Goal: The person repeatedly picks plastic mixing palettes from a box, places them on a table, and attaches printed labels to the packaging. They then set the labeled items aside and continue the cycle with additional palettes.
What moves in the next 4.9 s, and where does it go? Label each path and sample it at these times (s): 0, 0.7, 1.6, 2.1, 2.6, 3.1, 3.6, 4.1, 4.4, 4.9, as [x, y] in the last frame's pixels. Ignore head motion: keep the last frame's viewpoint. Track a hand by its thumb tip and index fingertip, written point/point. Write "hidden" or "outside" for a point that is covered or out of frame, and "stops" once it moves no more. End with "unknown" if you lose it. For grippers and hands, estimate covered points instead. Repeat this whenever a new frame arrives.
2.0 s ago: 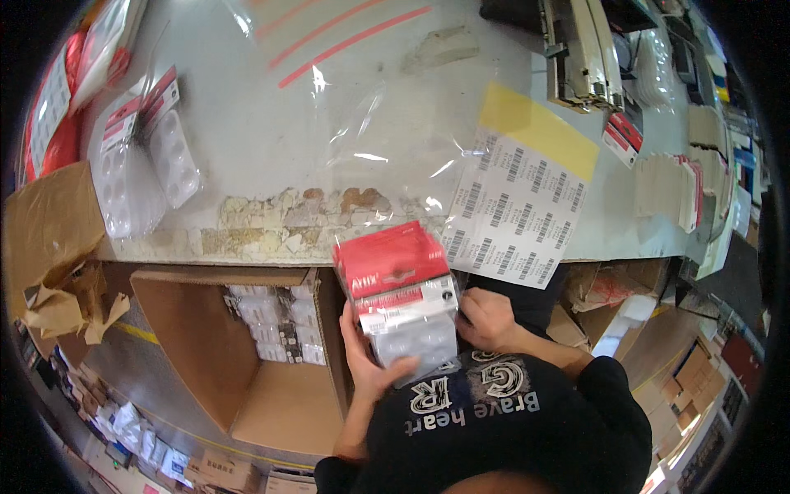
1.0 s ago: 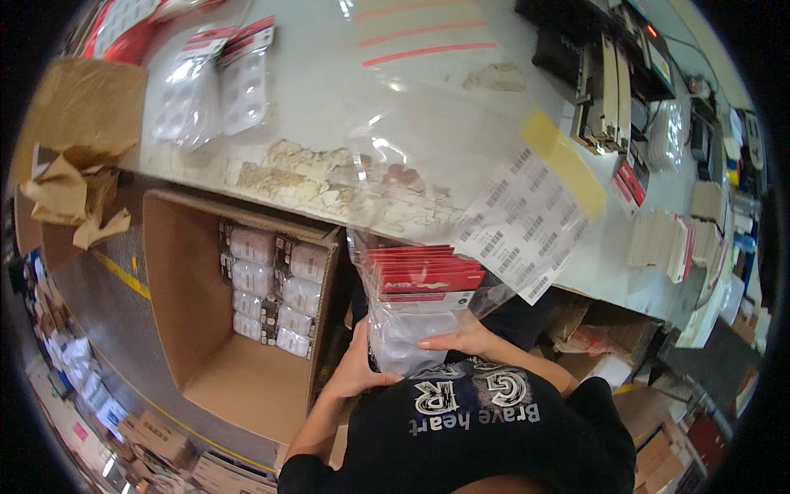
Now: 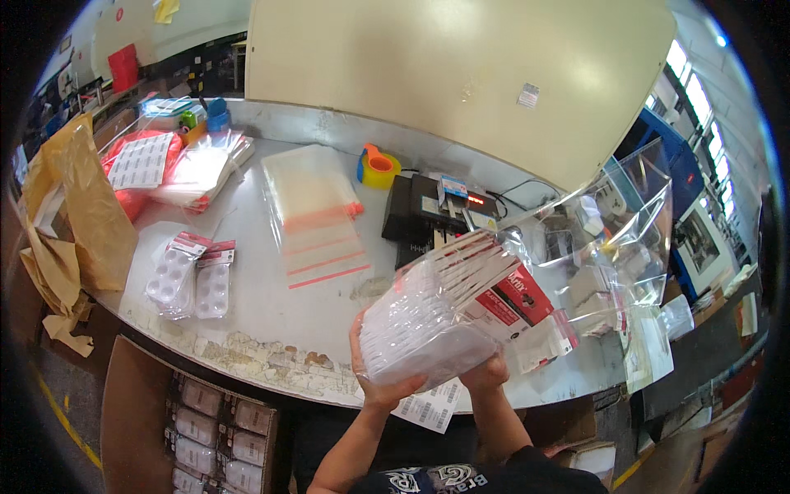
clear bag with a bundle of carded palettes: [447, 315] [422, 308] [359, 312] [348, 318] [357, 325] [347, 326] [345, 321] [366, 366] [373, 450] [366, 453]
left hand: [424, 373]/[368, 310] [407, 369]/[351, 321] [349, 357]/[341, 340] [373, 417]/[350, 396] [345, 409]/[339, 410] [339, 408]/[335, 415] [341, 411]/[354, 412] [275, 419]/[274, 414] [291, 482]/[291, 487] [318, 447]/[307, 447]
right hand: [490, 374]/[463, 323] [416, 352]/[417, 316] [366, 356]/[376, 321] [381, 371]/[392, 352] [359, 421]/[360, 415] [425, 442]/[428, 436] [448, 395]/[434, 394] [453, 370]/[458, 365] [447, 425]/[446, 425] [390, 421]/[391, 419]

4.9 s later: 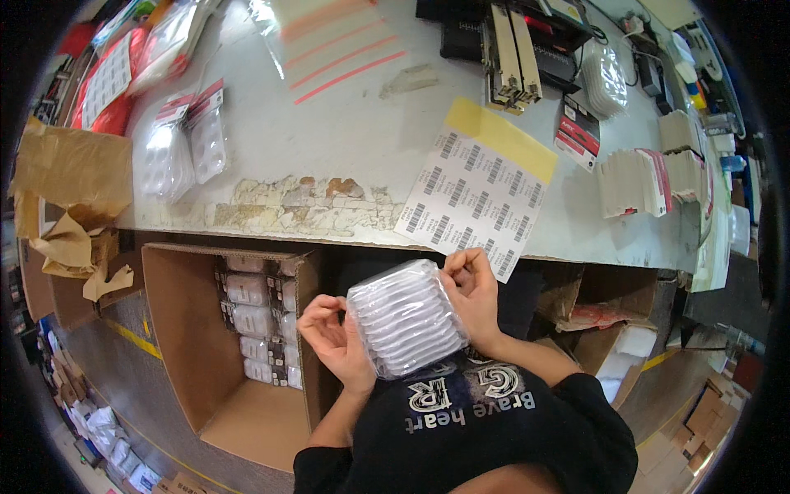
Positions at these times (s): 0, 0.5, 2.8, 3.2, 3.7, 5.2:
clear bag with a bundle of carded palettes: [405, 317] [353, 247] [304, 138] [304, 138] [304, 138] [301, 120]
yellow-backed sheet of barcode labels: [481, 189] [481, 189] [513, 230] [509, 226] [502, 160] [492, 146]
white barcode sticker: hidden hidden [486, 221] [481, 213] [509, 215] [311, 134]
left hand: [348, 312]/[335, 315] [388, 288]/[327, 206] [472, 236]/[471, 214] [464, 220]/[463, 210] [440, 124]/[434, 129] [314, 163]/[269, 136]
right hand: [438, 272]/[440, 268] [386, 289]/[372, 250] [481, 218]/[480, 202] [477, 215]/[479, 198] [523, 207]/[530, 197] [330, 105]/[340, 94]

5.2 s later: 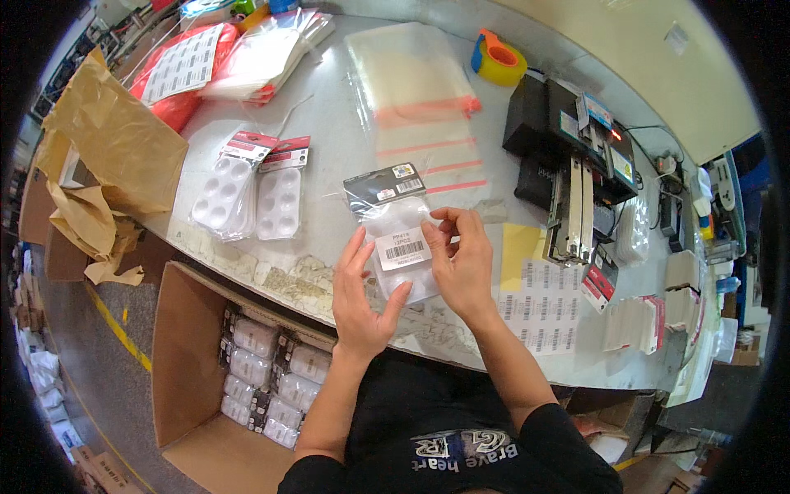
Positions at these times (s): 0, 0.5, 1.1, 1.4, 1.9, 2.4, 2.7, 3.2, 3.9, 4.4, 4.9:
clear bag with a bundle of carded palettes: [397, 232] [395, 230] [393, 231] [394, 228] [398, 226] [401, 228] [398, 229] [397, 227] [405, 228] [241, 421] [307, 411]
white barcode sticker: [402, 248] [403, 249] [408, 251] [400, 254] [395, 258] [410, 292] [428, 240] [416, 241] hidden hidden hidden
left hand: [402, 280]/[370, 241] [424, 275]/[388, 217] [427, 275]/[390, 217] [427, 269]/[391, 214] [422, 263]/[387, 213] [436, 268]/[381, 207] [398, 278]/[356, 218] [402, 276]/[397, 234] [421, 271]/[370, 252] [250, 411]/[230, 428] [302, 402]/[291, 417]
right hand: [428, 228]/[438, 219] [420, 235]/[431, 228] [427, 230]/[435, 228] [421, 248]/[427, 240] [418, 262]/[416, 254] [431, 287]/[431, 279] [438, 218]/[451, 215] [425, 222]/[438, 219] [425, 268]/[432, 244] [381, 317]/[360, 281] [389, 322]/[375, 296]

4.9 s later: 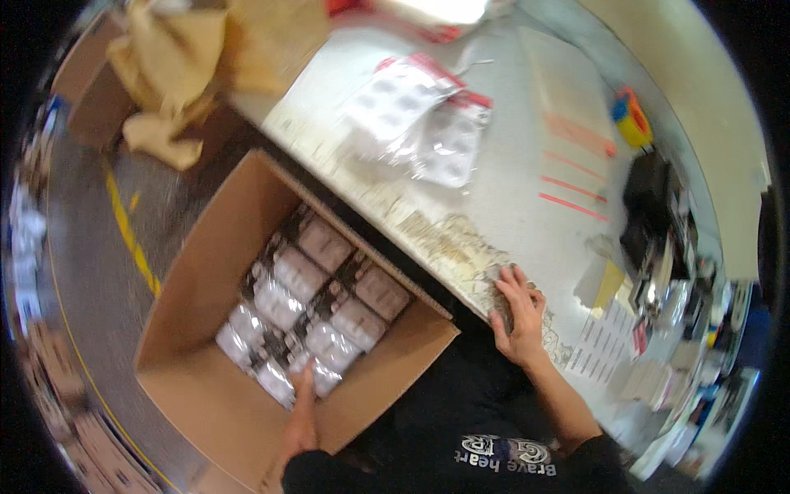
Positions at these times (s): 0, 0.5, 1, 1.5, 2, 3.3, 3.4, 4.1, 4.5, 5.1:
clear bag with a bundle of carded palettes: [315, 368] [326, 389] hidden hidden hidden hidden hidden hidden hidden hidden
pile of palettes with red header cards: [397, 101] [400, 103] [387, 86] [401, 93] [416, 100] stops
smaller pile of palettes with red header cards: [454, 141] [449, 138] [372, 124] hidden hidden hidden hidden hidden hidden hidden
stack of bagged white palettes: [674, 304] [674, 304] [674, 304] [674, 304] [671, 299] [615, 369] stops
white six-well palette in a clear sleeve: hidden hidden hidden hidden hidden [595, 368] [595, 368] [594, 369] [607, 378] [610, 383]
red Artix header card: hidden hidden hidden hidden hidden [664, 379] [664, 378] [673, 376] [627, 350] [605, 361]
left hand: [315, 357]/[291, 367] [378, 87]/[324, 85] [333, 64]/[347, 88] [536, 145]/[547, 110] [674, 305]/[656, 285] [587, 351]/[583, 307] [595, 339]/[595, 301] [599, 331]/[595, 325] [611, 354]/[608, 347] [608, 358]/[605, 359]
right hand: [497, 310]/[501, 281] [447, 145]/[462, 156] [385, 95]/[389, 100] [590, 412]/[578, 414] [665, 369]/[677, 371] [651, 380]/[664, 383] [650, 379]/[665, 382] [668, 371]/[675, 366] [636, 353]/[639, 345] [627, 352]/[638, 350]

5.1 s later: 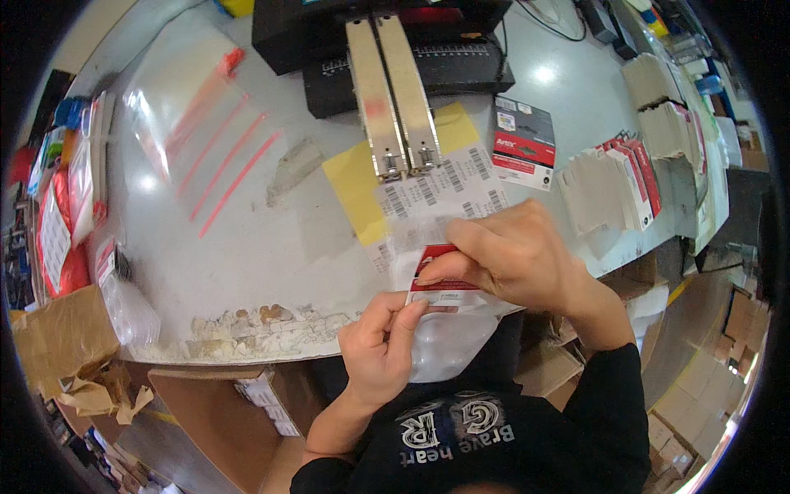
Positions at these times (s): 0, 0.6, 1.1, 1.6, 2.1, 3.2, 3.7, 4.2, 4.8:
white six-well palette in a clear sleeve: [447, 336] [413, 332] [421, 333] [410, 259] [411, 257] [273, 279] stops
red Artix header card: [447, 278] [397, 246] [402, 245] [380, 163] [384, 162] [236, 218] stops
left hand: [414, 303]/[416, 301] [355, 287]/[366, 281] [358, 279]/[366, 288] [346, 196]/[360, 219] [349, 193]/[366, 208] [250, 275]/[249, 261] [324, 273]/[321, 257] [392, 265]/[377, 255] [395, 270]/[384, 262]
right hand: [436, 275]/[462, 249] [473, 270]/[466, 274] [467, 270]/[463, 275] [445, 184]/[441, 193] [456, 174]/[451, 185] unknown

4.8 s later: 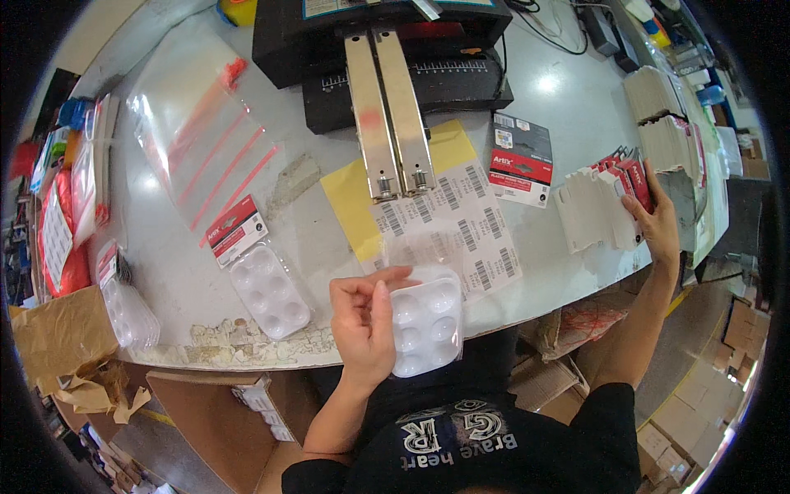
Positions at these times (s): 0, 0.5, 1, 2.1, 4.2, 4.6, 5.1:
white six-well palette in a clear sleeve: [423, 324] [442, 346] [438, 352] [410, 304] [245, 315] stops
white six-well palette in a clear sleeve: hidden hidden hidden hidden [424, 321] [429, 340] [411, 338]
red Artix header card: [634, 185] [479, 278] [460, 289] [392, 224] [224, 253] stops
red Artix header card: hidden hidden hidden hidden [642, 214] [438, 285] [405, 260]
left hand: [389, 287]/[378, 279] [418, 317]/[425, 300] [402, 320]/[404, 311] [352, 249]/[365, 268] [398, 282]/[395, 291] [411, 309]/[410, 303] [358, 288]/[374, 290]
right hand: [626, 197]/[642, 166] [470, 307]/[478, 266] [457, 318]/[463, 278] [450, 237]/[448, 239] [603, 202]/[630, 174] [422, 305]/[457, 278] [464, 288]/[462, 285]

